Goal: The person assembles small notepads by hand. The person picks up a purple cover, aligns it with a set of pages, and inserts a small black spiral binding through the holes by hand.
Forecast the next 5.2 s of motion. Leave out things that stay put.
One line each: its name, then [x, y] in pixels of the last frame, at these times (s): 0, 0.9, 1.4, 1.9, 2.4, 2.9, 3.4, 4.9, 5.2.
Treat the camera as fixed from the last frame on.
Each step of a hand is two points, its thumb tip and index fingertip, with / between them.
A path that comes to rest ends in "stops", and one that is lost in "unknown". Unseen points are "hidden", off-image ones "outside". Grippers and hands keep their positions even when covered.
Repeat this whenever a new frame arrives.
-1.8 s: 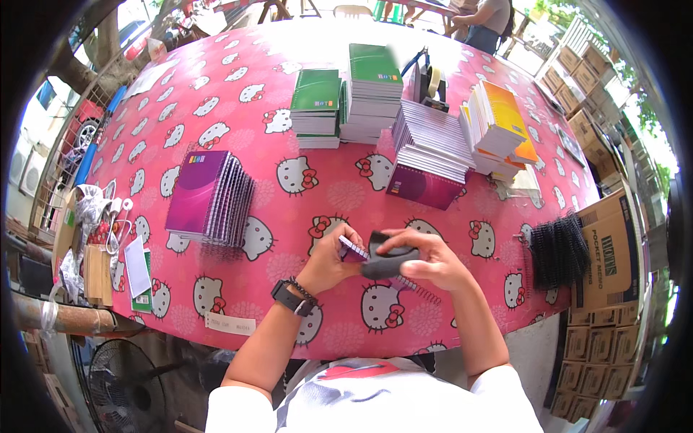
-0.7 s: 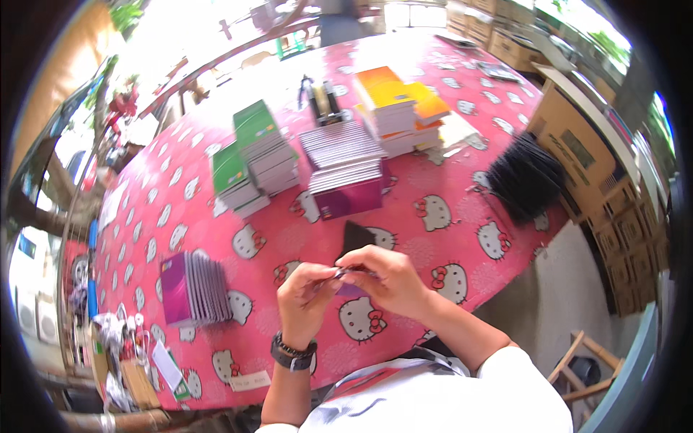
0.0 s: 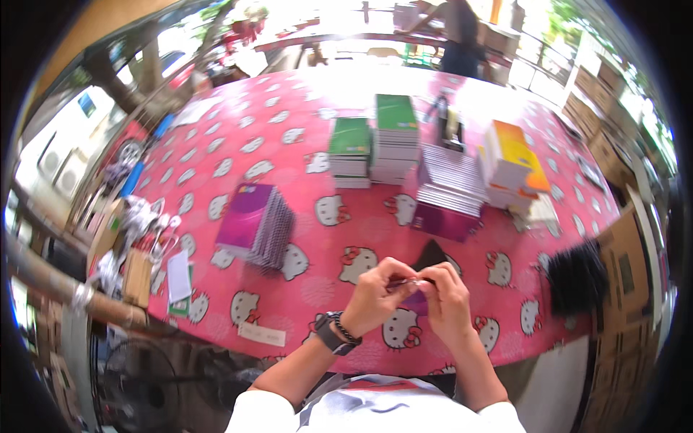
black rubber pad: [431, 255] [437, 276] [465, 275] [465, 275] [465, 275] [465, 275] [465, 275] [465, 275] [456, 278]
purple notepad: [413, 296] [239, 218] stops
purple notepad: hidden hidden [434, 216] [379, 270] [366, 276] [393, 266] [391, 261] [390, 270] [389, 269]
left hand: [410, 284]/[407, 275] [228, 238]/[209, 219] [277, 242]/[263, 227] [377, 276]/[376, 258] [398, 284]/[415, 266] [402, 269]/[423, 260] [402, 267]/[416, 260] [416, 287]/[419, 273] [419, 290]/[420, 275]
right hand: [414, 286]/[419, 274] [434, 297]/[438, 273] [451, 215]/[452, 203] [403, 270]/[404, 266] [422, 270]/[423, 262] [526, 278]/[536, 275] [525, 270]/[527, 253] [426, 285]/[429, 264] [449, 292]/[468, 265]

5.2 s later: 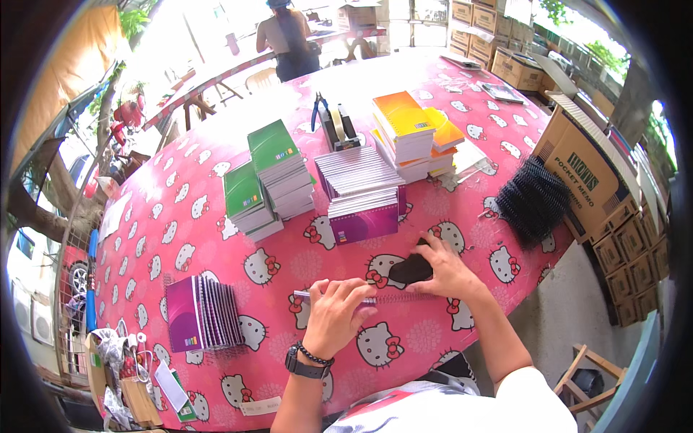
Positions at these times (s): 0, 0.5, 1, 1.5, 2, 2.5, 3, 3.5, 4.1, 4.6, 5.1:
black rubber pad: [410, 270] [399, 270] [386, 278] [378, 271] [366, 274] [352, 277] [400, 255] stops
purple notepad: [336, 299] [342, 304] [343, 300] [355, 299] [356, 302] [361, 302] [382, 315] [345, 362] [226, 385] [187, 349] [180, 317]
black spiral binding coil: [403, 298] [404, 310] [404, 310] [387, 301] [377, 299] [361, 295] [363, 290] [351, 324] [256, 345] [226, 322] [216, 309]
left hand: [375, 305]/[369, 291] [360, 311]/[349, 294] [350, 311]/[347, 301] [349, 300]/[329, 281] [352, 299]/[333, 283] [353, 300]/[335, 283] [359, 297]/[350, 290] [354, 324]/[349, 319] [262, 346]/[245, 353] [198, 356]/[174, 337] [162, 334]/[170, 316]
right hand: [411, 286]/[416, 251] [401, 281]/[397, 268] [393, 294]/[381, 288] [377, 278]/[371, 273] [366, 280]/[360, 277] [354, 280]/[354, 269] [369, 300]/[368, 281] [349, 331]/[359, 314] [259, 349]/[242, 343] [181, 283]/[177, 279] [196, 260]/[194, 268]

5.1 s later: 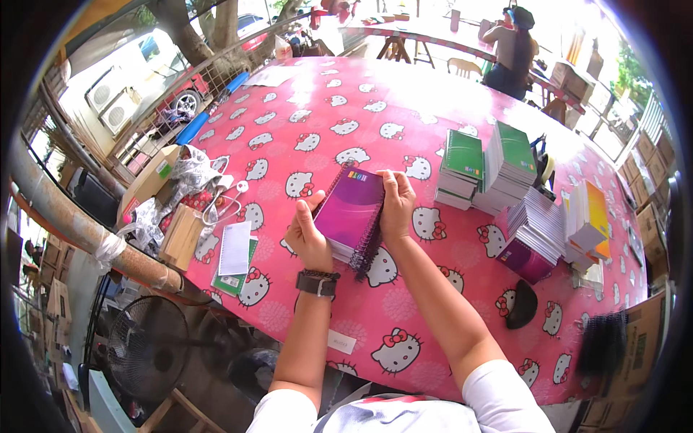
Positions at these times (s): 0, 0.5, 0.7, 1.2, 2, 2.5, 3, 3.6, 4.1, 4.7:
black rubber pad: [522, 304] [522, 304] [522, 304] [522, 304] [522, 304] [522, 304] [522, 304] [522, 304] [522, 304] [534, 320]
stack of purple spiral notepads: [351, 219] [354, 220] [345, 217] [280, 222] stops
purple notepad: [350, 207] [353, 206] [342, 204] [272, 209] stops
purple notepad: hidden hidden hidden hidden [525, 258] [494, 296] [489, 306] [488, 317] [484, 319] [476, 323]
black spiral binding coil: [371, 225] [379, 223] [372, 217] [294, 218] hidden hidden hidden hidden hidden hidden
black spiral binding coil: hidden hidden hidden hidden hidden hidden hidden [523, 336] [511, 342] [507, 360]
left hand: [299, 204]/[316, 194] [286, 228]/[317, 213] [282, 231]/[311, 220] [244, 229]/[250, 225] [524, 253]/[533, 246] [489, 291]/[498, 284] [487, 306]/[506, 303] [482, 321]/[502, 319] [497, 338]/[509, 324] [494, 350]/[501, 335]
right hand: [386, 173]/[375, 175] [406, 191]/[381, 192] [388, 189]/[365, 193] [327, 189]/[316, 190] [556, 328]/[561, 322] [573, 342]/[581, 337] [584, 328]/[588, 322] [513, 335]/[518, 328] [510, 342]/[510, 327] [522, 339]/[541, 309]

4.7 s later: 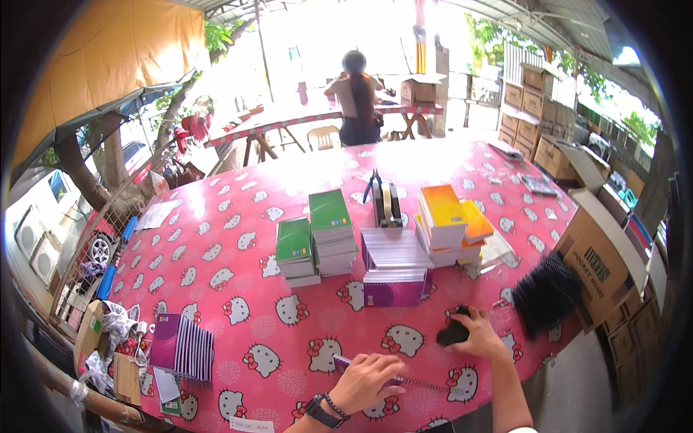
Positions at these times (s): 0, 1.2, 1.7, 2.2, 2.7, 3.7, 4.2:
black rubber pad: [455, 329] [404, 364] [416, 355] [400, 355] [393, 345] [381, 338] [374, 334]
black spiral binding coil: [422, 385] [409, 379] [407, 382] [386, 367] [396, 367] [374, 357] [356, 363]
left hand: [402, 385]/[401, 370] [386, 380]/[384, 363] [378, 378]/[375, 369] [369, 371]/[347, 340] [360, 370]/[345, 356] [366, 365]/[352, 352] [362, 367]/[353, 360]
right hand: [447, 353]/[453, 317] [406, 373]/[397, 360] [423, 369]/[404, 354] [401, 365]/[390, 353] [390, 363]/[382, 346] [368, 345]/[373, 319] [357, 367]/[363, 357]

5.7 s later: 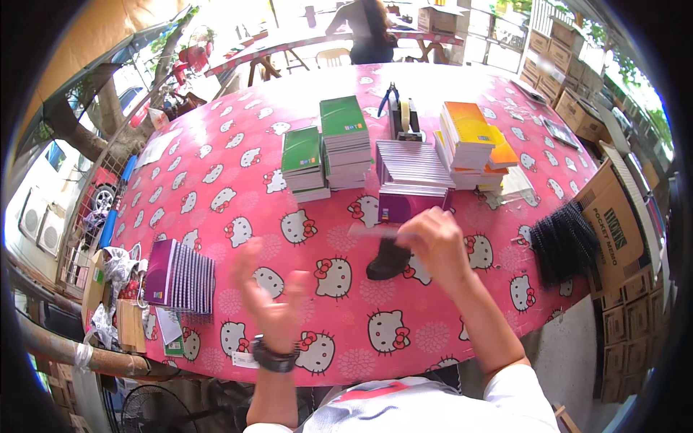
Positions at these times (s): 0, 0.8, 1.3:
purple notepad: [388, 233] [388, 296] [374, 289]
black spiral binding coil: hidden [532, 242] [439, 277]
left hand: [292, 273]/[252, 248] [380, 305]/[397, 292] [369, 293]/[385, 281]
right hand: [407, 240]/[411, 236] [528, 249]/[536, 244] [440, 284]/[432, 271]

